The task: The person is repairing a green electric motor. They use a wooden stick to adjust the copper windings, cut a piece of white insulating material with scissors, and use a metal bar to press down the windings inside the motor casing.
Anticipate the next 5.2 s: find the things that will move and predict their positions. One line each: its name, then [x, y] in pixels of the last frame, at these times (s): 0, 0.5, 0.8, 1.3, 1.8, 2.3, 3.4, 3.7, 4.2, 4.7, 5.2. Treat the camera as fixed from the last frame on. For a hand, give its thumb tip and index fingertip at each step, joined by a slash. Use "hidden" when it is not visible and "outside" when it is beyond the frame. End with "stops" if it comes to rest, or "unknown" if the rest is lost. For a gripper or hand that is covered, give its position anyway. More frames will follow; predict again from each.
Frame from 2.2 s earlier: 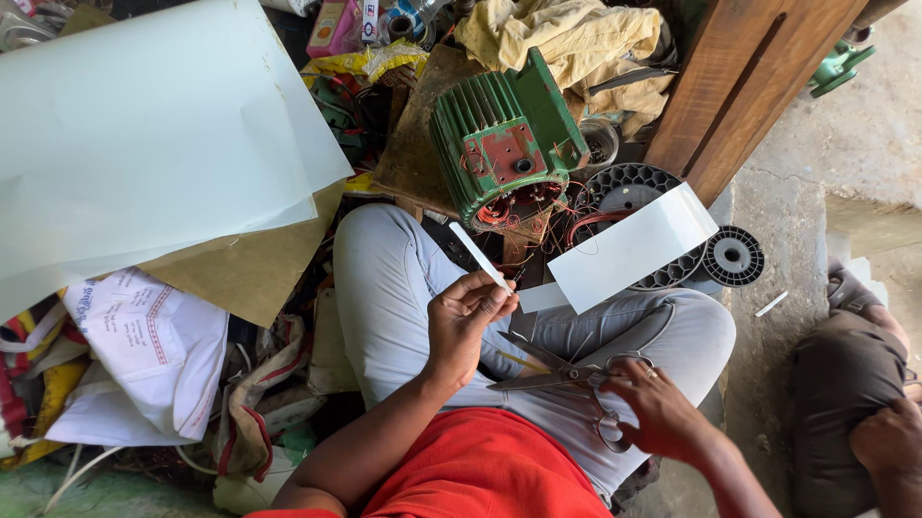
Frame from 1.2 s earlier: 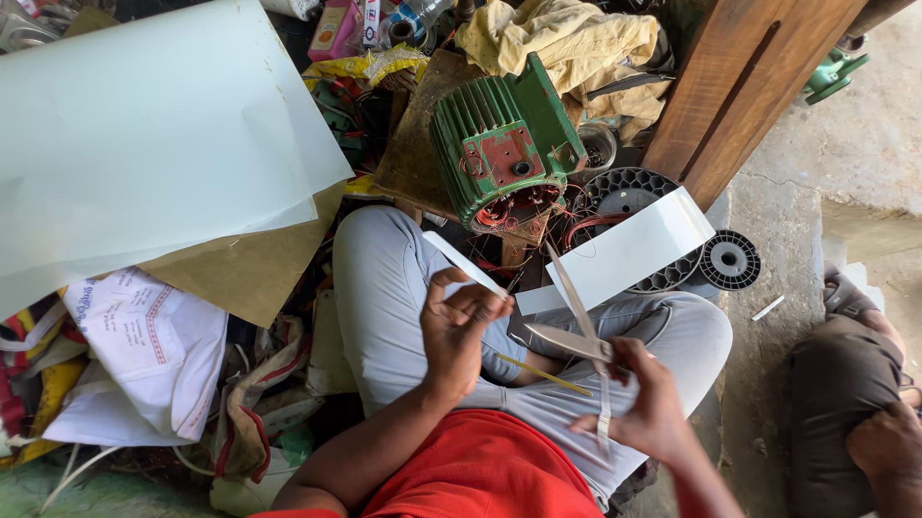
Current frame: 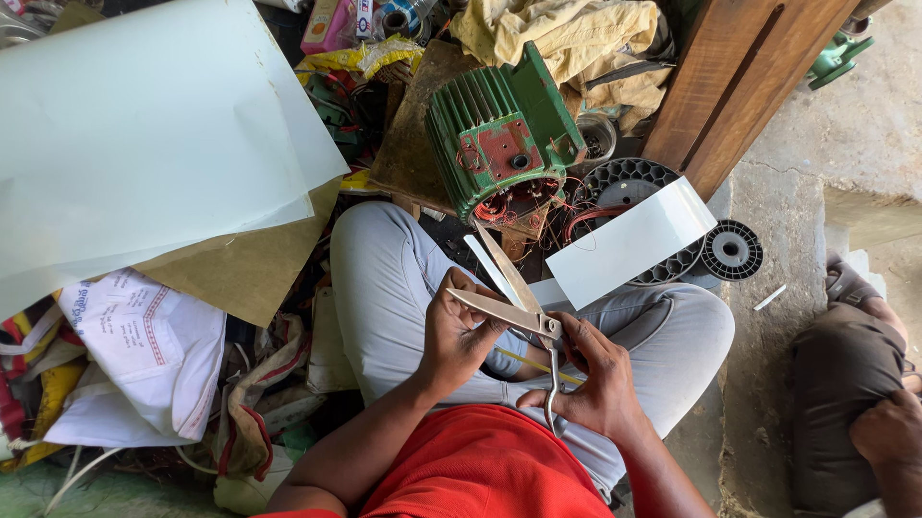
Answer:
large metal scissors: [546, 327] [545, 326] [549, 326] [544, 326] [542, 322] [539, 314] [532, 317] [534, 321] [540, 321] [545, 349] [545, 349]
narrow white insulation strip: [493, 270] [491, 272] [489, 277] [488, 280] [489, 281] [491, 277] [487, 283] [498, 293] [498, 292] [507, 304] [506, 303]
left hand: [513, 320]/[478, 301] [514, 320]/[480, 309] [499, 311]/[468, 276] [505, 314]/[466, 311] [504, 315]/[481, 309] [507, 305]/[474, 291] [495, 304]/[473, 290] [505, 313]/[481, 296] [492, 306]/[456, 289] [507, 306]/[470, 314] [501, 311]/[475, 305]
right hand: [517, 406]/[553, 311] [519, 408]/[551, 311] [528, 405]/[554, 312] [520, 408]/[550, 309] [520, 404]/[551, 306] [533, 385]/[553, 300] [529, 384]/[549, 301] [524, 399]/[553, 304] [533, 396]/[559, 304] [517, 396]/[554, 301] [526, 396]/[555, 301]

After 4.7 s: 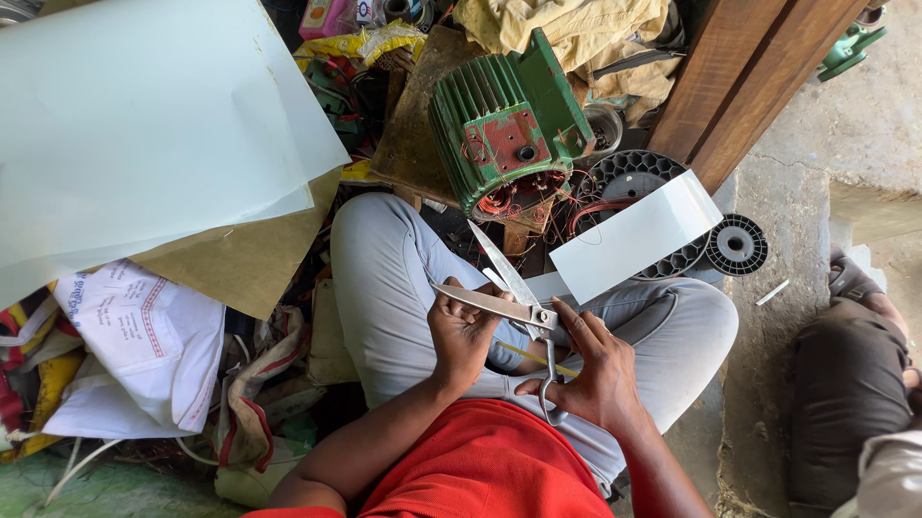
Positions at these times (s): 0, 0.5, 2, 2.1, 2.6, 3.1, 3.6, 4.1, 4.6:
large metal scissors: [536, 354] [536, 354] [536, 354] [536, 354] [553, 322] stops
narrow white insulation strip: [510, 299] [509, 298] [526, 322] [529, 325] [533, 328] [531, 340] stops
left hand: [510, 301]/[472, 309] [503, 306]/[478, 300] [517, 322]/[486, 313] [516, 321]/[486, 314] [507, 316]/[471, 289] [514, 321]/[471, 304] [510, 321]/[470, 300] [515, 323]/[477, 292] [514, 322]/[476, 296]
right hand: [519, 392]/[559, 297] [528, 391]/[559, 297] [529, 401]/[565, 300] [531, 402]/[562, 299] [537, 396]/[564, 300] [530, 410]/[560, 301] [534, 415]/[559, 305] [538, 405]/[565, 304] [535, 404]/[562, 302]

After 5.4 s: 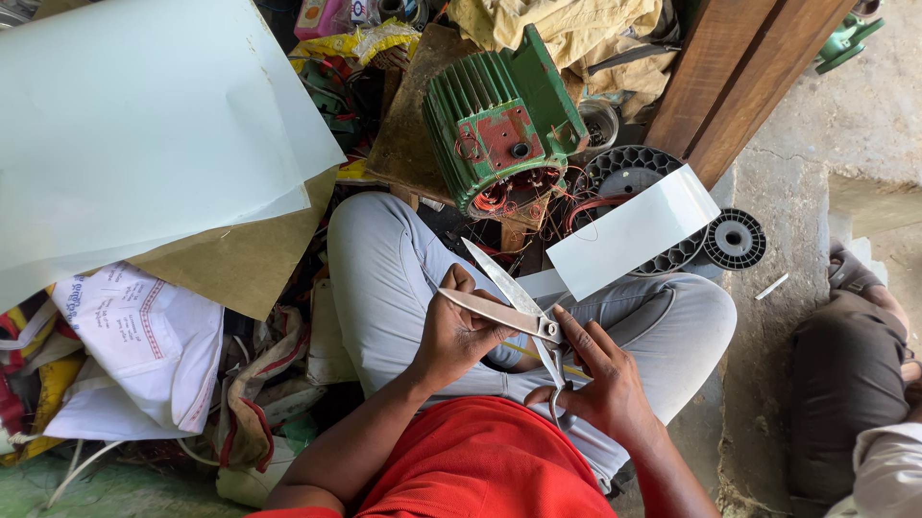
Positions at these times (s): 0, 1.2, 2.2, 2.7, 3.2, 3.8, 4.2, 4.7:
narrow white insulation strip: [542, 350] [515, 298] [510, 282] [517, 175] hidden hidden hidden hidden
left hand: [518, 328]/[481, 299] [505, 303]/[504, 291] [492, 276]/[492, 268] [454, 62]/[457, 48] [415, 72]/[415, 105] [426, 95]/[439, 91] [434, 127]/[442, 126] [433, 119]/[441, 115]
right hand: [532, 403]/[561, 304] [529, 316]/[535, 302] [528, 295]/[523, 284] [518, 187]/[521, 173] [527, 176]/[527, 171] [527, 180]/[527, 171] [538, 180]/[540, 165] [536, 171]/[538, 157]

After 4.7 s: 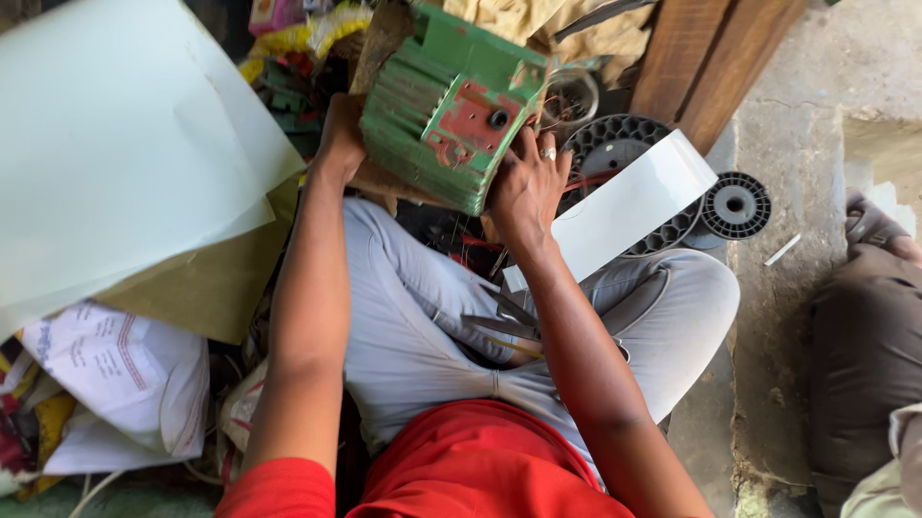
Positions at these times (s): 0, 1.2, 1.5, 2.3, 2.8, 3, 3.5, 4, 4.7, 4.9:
green electric motor casing: [454, 109] [451, 112] [453, 106] [460, 121] [464, 115] [465, 115] [470, 122] [477, 119] [480, 123] [478, 115]
left hand: [388, 120]/[396, 115] [395, 132]/[397, 115] [398, 124]/[399, 121] [399, 145]/[392, 143] [396, 119]/[382, 108] [395, 124]/[389, 122] [396, 138]/[391, 139] [400, 149]/[401, 143] [397, 149]/[398, 153] [405, 131]/[390, 119]
right hand: [498, 168]/[498, 153] [494, 165]/[490, 144] [494, 157]/[491, 141] [492, 166]/[488, 150] [495, 171]/[497, 153] [497, 169]/[499, 150] [505, 170]/[513, 156] [516, 173]/[524, 163] [517, 168]/[528, 155] [514, 162]/[523, 139]

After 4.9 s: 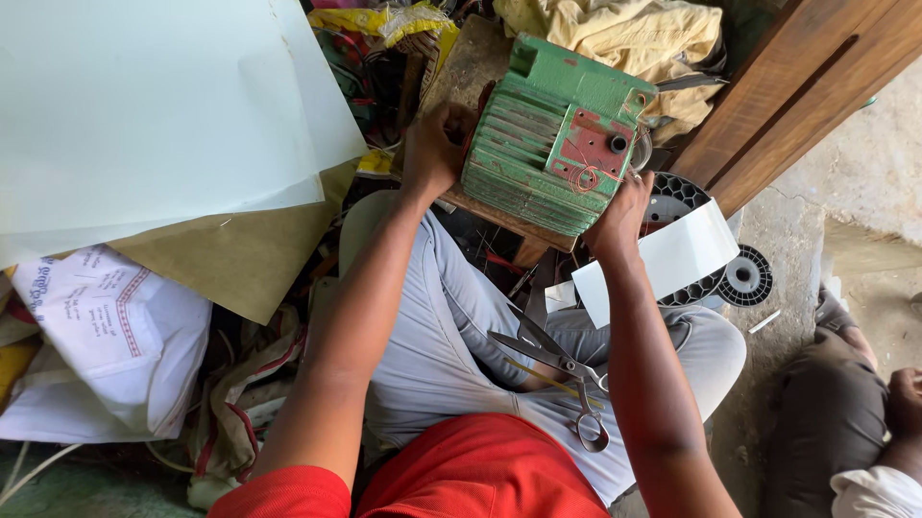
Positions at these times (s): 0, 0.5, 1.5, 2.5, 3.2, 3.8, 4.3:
left hand: [486, 138]/[472, 123] [472, 140]/[463, 141] [470, 140]/[468, 143] [481, 149]/[487, 127] [472, 140]/[479, 115] [474, 137]/[472, 97] [475, 136]/[473, 110]
right hand: [577, 190]/[591, 170] [569, 187]/[581, 166] [566, 184]/[574, 160] [566, 195]/[571, 184] [564, 189]/[572, 173] [571, 189]/[582, 172] [563, 192]/[572, 183]

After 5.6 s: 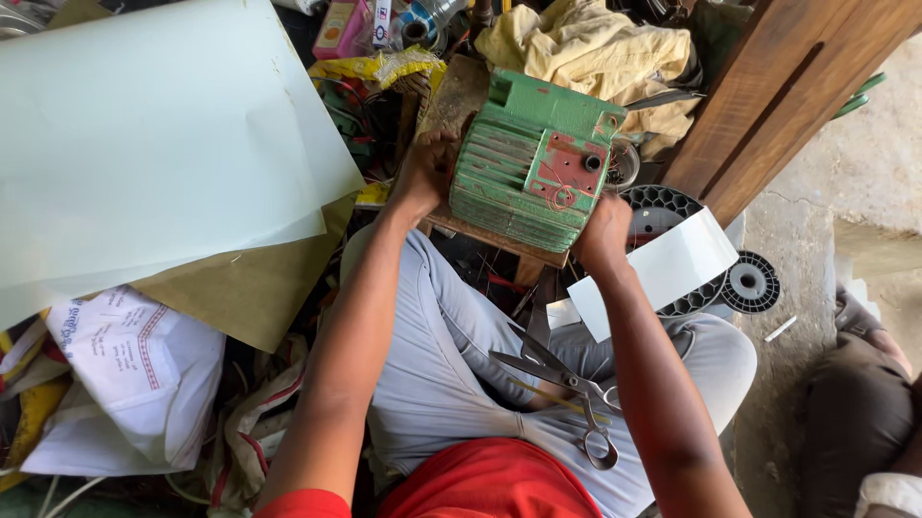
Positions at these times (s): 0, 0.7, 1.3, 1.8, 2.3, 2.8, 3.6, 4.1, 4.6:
green electric motor casing: [533, 161] [534, 161] [534, 158] [536, 153] [533, 156] [536, 156] [557, 144] [542, 147] [496, 154]
left hand: [471, 165]/[455, 171] [459, 169]/[451, 175] [471, 165]/[452, 158] [471, 162]/[460, 144] [465, 167]/[466, 154] [471, 164]/[468, 159] [480, 137]/[481, 124] [471, 154]/[476, 138] [426, 163]/[432, 152]
right hand: [562, 212]/[568, 203] [562, 211]/[568, 198] [563, 210]/[576, 201] [564, 208]/[574, 197] [556, 207]/[566, 194] [562, 208]/[571, 199] [566, 200]/[577, 190] [563, 202]/[571, 193] [549, 229]/[552, 215]

